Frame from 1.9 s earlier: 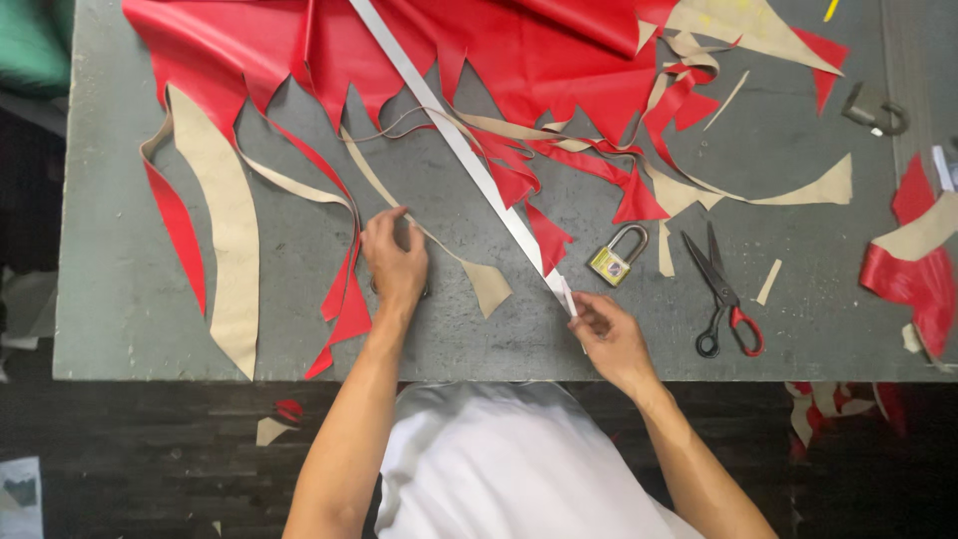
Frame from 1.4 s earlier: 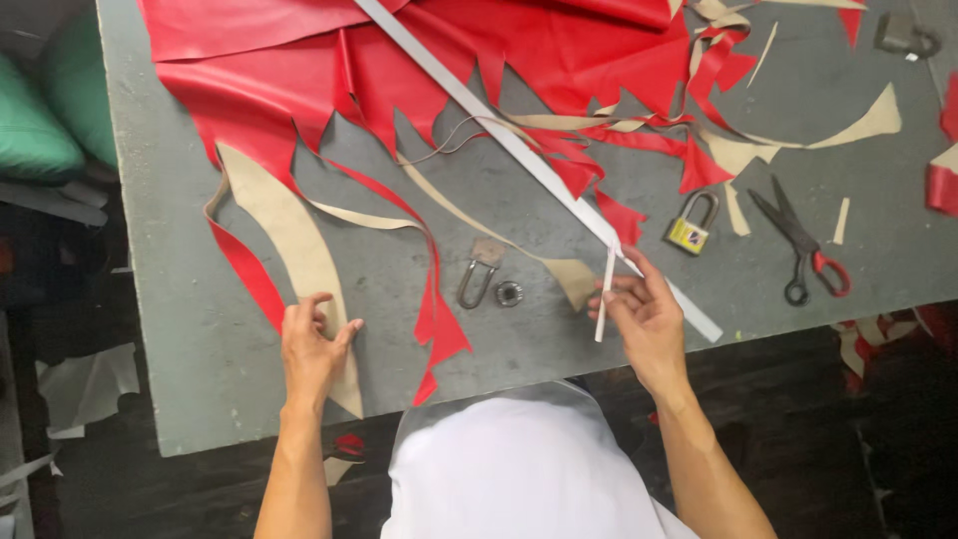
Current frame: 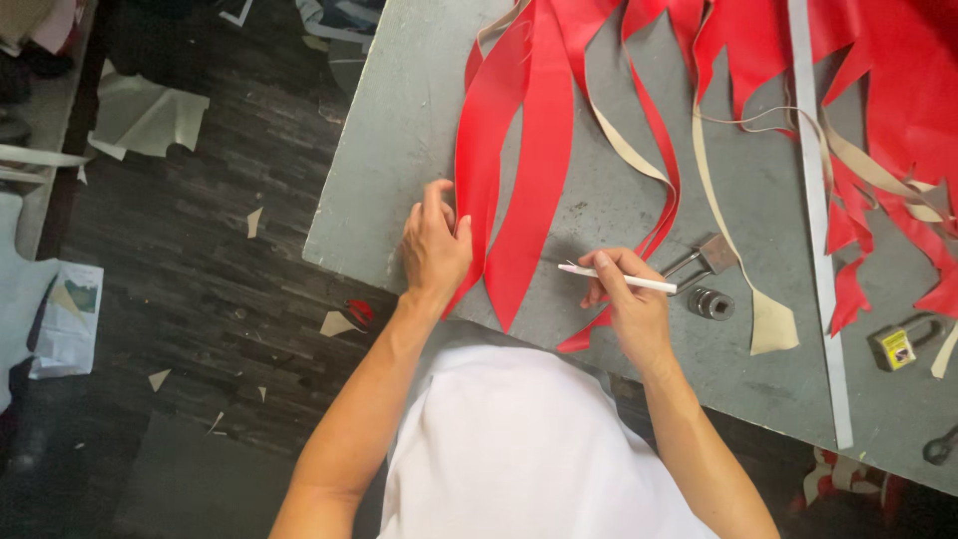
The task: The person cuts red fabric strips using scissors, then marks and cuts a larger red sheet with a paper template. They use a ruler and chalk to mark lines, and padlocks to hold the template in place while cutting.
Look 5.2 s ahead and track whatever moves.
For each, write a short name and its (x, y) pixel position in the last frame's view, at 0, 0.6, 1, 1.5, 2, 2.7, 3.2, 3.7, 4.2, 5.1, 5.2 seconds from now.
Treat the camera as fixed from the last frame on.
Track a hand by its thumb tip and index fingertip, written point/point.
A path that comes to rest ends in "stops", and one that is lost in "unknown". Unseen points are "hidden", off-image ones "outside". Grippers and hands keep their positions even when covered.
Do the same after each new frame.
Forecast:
white marking pen: (617, 279) (662, 312) (674, 318) (649, 321) (572, 299) (591, 295) (562, 270) (563, 264) (567, 270) (706, 392) (714, 395)
curved red strip with beige back: (481, 150) (561, 134) (578, 220) (545, 147) (556, 140) (473, 144) (470, 145) (470, 145) (470, 145) (466, 157) (449, 160)
curved red strip with beige back: (542, 165) (542, 165) (623, 277) (563, 220) (561, 211) (548, 177) stops
left hand: (468, 220)/(452, 186) (540, 236)/(546, 192) (548, 178)/(573, 146) (558, 234)/(548, 191) (520, 237)/(520, 201) (543, 276)/(549, 219) (521, 299)/(529, 213) (520, 300)/(528, 212) (518, 304)/(527, 215) (474, 214)/(439, 160) (453, 207)/(417, 156)
right hand: (600, 257)/(584, 265) (651, 289)/(629, 293) (663, 294)/(642, 294) (640, 303)/(624, 292) (559, 292)/(559, 264) (566, 285)/(566, 273) (544, 268)/(539, 251) (544, 262)/(535, 246) (546, 274)/(539, 262) (691, 373)/(694, 360) (704, 374)/(708, 362)

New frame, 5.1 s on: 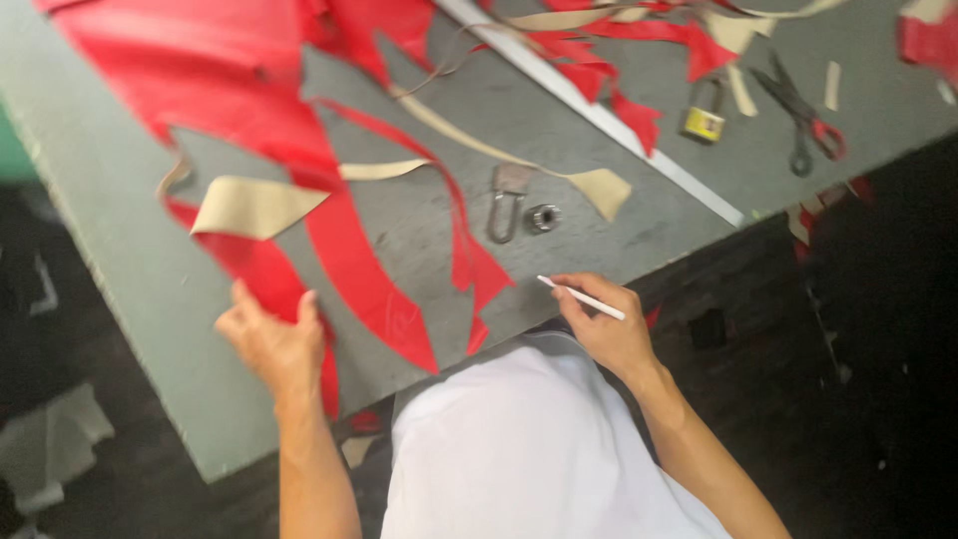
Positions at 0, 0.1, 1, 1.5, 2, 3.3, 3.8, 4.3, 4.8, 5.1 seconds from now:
white marking pen: (581, 298) (587, 296) (638, 275) (708, 254) (770, 216) outside (809, 256) (726, 222) (714, 212) (757, 208)
long metal ruler: (546, 75) (546, 75) (546, 75) (546, 75) (546, 75) (546, 75) (546, 75) outside (523, 0) (577, 7)
curved red strip with beige back: (257, 266) (250, 277) (328, 300) (281, 282) (551, 301) outside hidden hidden hidden hidden
curved red strip with beige back: (347, 255) (347, 255) (309, 282) (268, 257) (616, 361) outside hidden hidden hidden hidden
left hand: (310, 301)/(238, 287) (292, 308)/(218, 300) (369, 304)/(311, 276) (301, 326)/(283, 300) (533, 311)/(524, 286) (658, 284)/(637, 264) (637, 287)/(617, 268) (639, 271)/(626, 249) (597, 232)/(590, 213) (569, 226)/(565, 209)
right hand: (559, 293)/(554, 281) (567, 287)/(565, 274) (622, 276)/(613, 260) (694, 253)/(682, 240) (751, 249)/(740, 204) (922, 238)/(952, 224) (790, 267)/(795, 257) (702, 249)/(713, 218) (699, 235)/(698, 218) (735, 216)/(728, 223)

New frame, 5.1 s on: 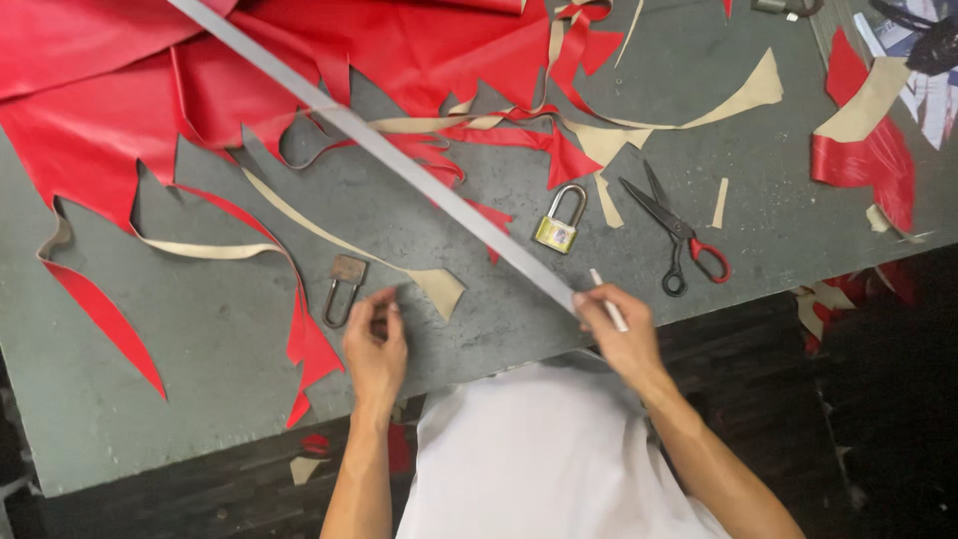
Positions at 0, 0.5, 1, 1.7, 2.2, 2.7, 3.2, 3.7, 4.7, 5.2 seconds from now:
white marking pen: (608, 301) (880, 302) (924, 304) (917, 246) (769, 208) (779, 159) (729, 237) (781, 211) (702, 243) (711, 244)
long metal ruler: (352, 127) (737, 88) (889, 55) (834, 35) (850, 61) stops
large red sheet with jagged edge: (284, 82) (284, 82) (284, 82) (284, 82) (284, 82) (284, 82) (284, 82) (284, 82) (284, 82) (454, 65)
yellow padlock: (558, 226) (558, 226) (558, 226) (558, 226) (558, 226) (558, 226) (558, 226) (558, 226) (599, 254) (598, 251)
brown long-shackle padlock: (344, 286) (344, 286) (344, 286) (344, 286) (344, 286) (335, 298) (373, 307) (616, 283) (658, 269) (658, 269)
round metal weight: (384, 330) (390, 311) (373, 315) (734, 207) (742, 208) (780, 166) stops
scissors with red and black handles: (680, 232) (680, 232) (680, 232) (680, 232) (680, 232) (680, 232) (733, 248) (804, 222) (786, 197) (786, 197)
left hand: (394, 313)/(392, 295) (404, 310)/(375, 291) (375, 322)/(348, 296) (724, 228)/(733, 188) (559, 226)/(548, 204) (349, 313)/(308, 298) (381, 300)/(352, 310) (620, 296)/(595, 275) (625, 259)/(597, 226) (567, 231)/(555, 195)
right hand: (582, 307)/(581, 313) (854, 286)/(843, 300) (899, 275)/(890, 292) (865, 244)/(881, 227) (715, 232)/(747, 189) (728, 183)/(743, 154) (694, 252)/(703, 221) (740, 227)/(749, 200) (688, 261)/(686, 237) (695, 257)/(693, 238)

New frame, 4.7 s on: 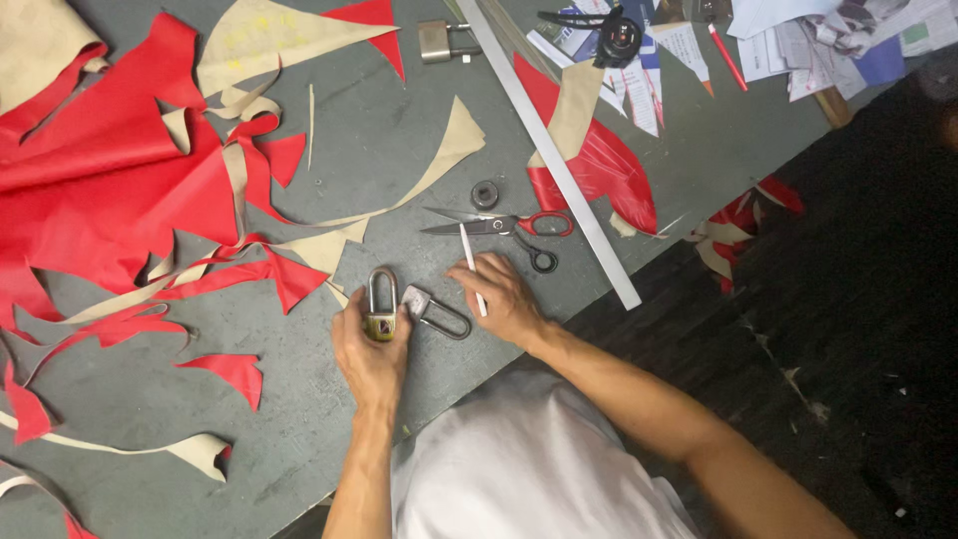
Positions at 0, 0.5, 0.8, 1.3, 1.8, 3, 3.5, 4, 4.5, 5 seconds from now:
white marking pen: (473, 269) (479, 269) (447, 270) (417, 274) (431, 243) (241, 341) (285, 310) (311, 337) (419, 401) (333, 351)
large red sheet with jagged edge: (67, 210) (55, 225) (11, 212) outside outside outside outside outside outside outside
yellow padlock: (382, 313) (388, 307) (408, 282) (394, 279) (407, 257) (256, 282) stops
brown long-shackle padlock: (433, 310) (433, 310) (437, 293) hidden hidden (309, 314) stops
left hand: (402, 311)/(363, 290) (347, 300)/(319, 271) (345, 312)/(322, 285) (257, 399)/(232, 381) (179, 478)/(148, 468) outside outside outside (247, 471)/(232, 446) (258, 484)/(264, 462)
right hand: (471, 289)/(452, 271) (472, 284)/(458, 270) (430, 310)/(420, 271) (406, 321)/(386, 282) (418, 269)/(404, 249) (249, 364)/(208, 338) (290, 331)/(252, 299) (285, 366)/(295, 344) (390, 433)/(400, 397) (326, 375)/(307, 347)

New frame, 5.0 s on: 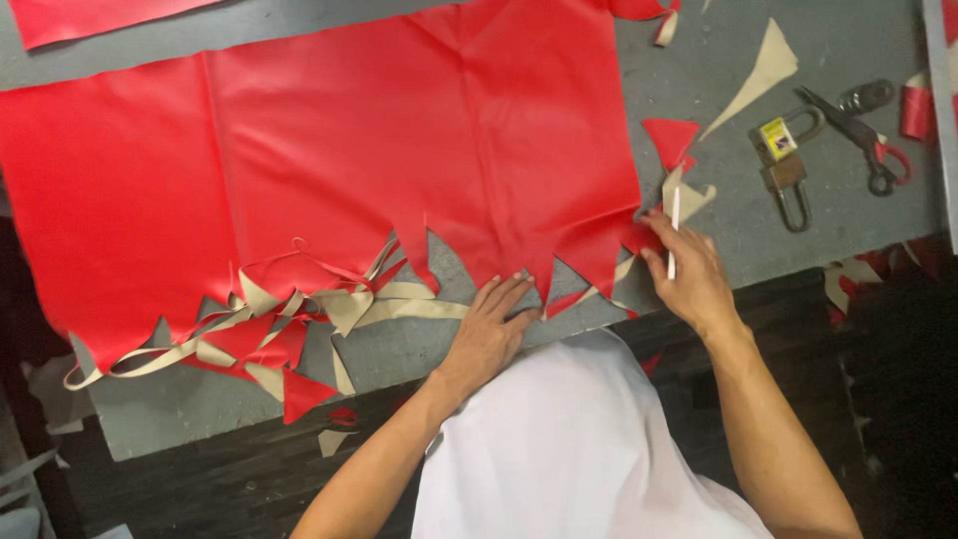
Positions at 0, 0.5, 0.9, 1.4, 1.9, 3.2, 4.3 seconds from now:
white marking pen: (674, 232) (664, 303) (712, 193) outside (627, 179) hidden outside
large red sheet with jagged edge: (337, 165) (343, 149) (335, 176) (412, 244) (429, 296) (629, 306) (300, 137)
left hand: (520, 332)/(538, 313) (407, 263)/(380, 233) (402, 303)/(374, 269) (201, 268)/(191, 256) (239, 321)/(192, 318) (336, 369)/(327, 365) (116, 218)/(51, 213)
right hand: (646, 254)/(647, 219) (645, 316)/(649, 289) (675, 222)/(685, 186) (557, 62)/(553, 9) (609, 232)/(608, 191) (865, 229)/(854, 219) outside

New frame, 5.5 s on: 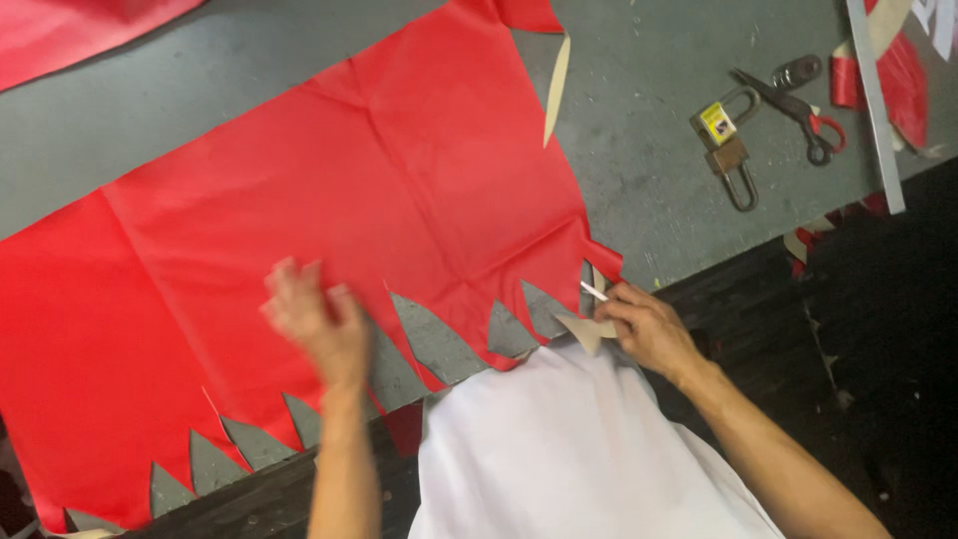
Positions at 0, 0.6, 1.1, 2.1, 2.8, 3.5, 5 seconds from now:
white marking pen: (602, 296) (717, 82) (721, 9) stops
large red sheet with jagged edge: (292, 247) (319, 213) stops
left hand: (338, 298)/(314, 273) (595, 245)/(579, 204) (604, 226)/(576, 196) (626, 246)/(595, 196) (640, 282)/(614, 232) (609, 264)/(585, 234) (634, 201)/(617, 205)
right hand: (618, 321)/(601, 312) (683, 135)/(674, 119) (534, 29)/outside (659, 50)/(666, 7) (887, 39)/(889, 33) (864, 38)/(890, 26) (886, 47)/(880, 41)

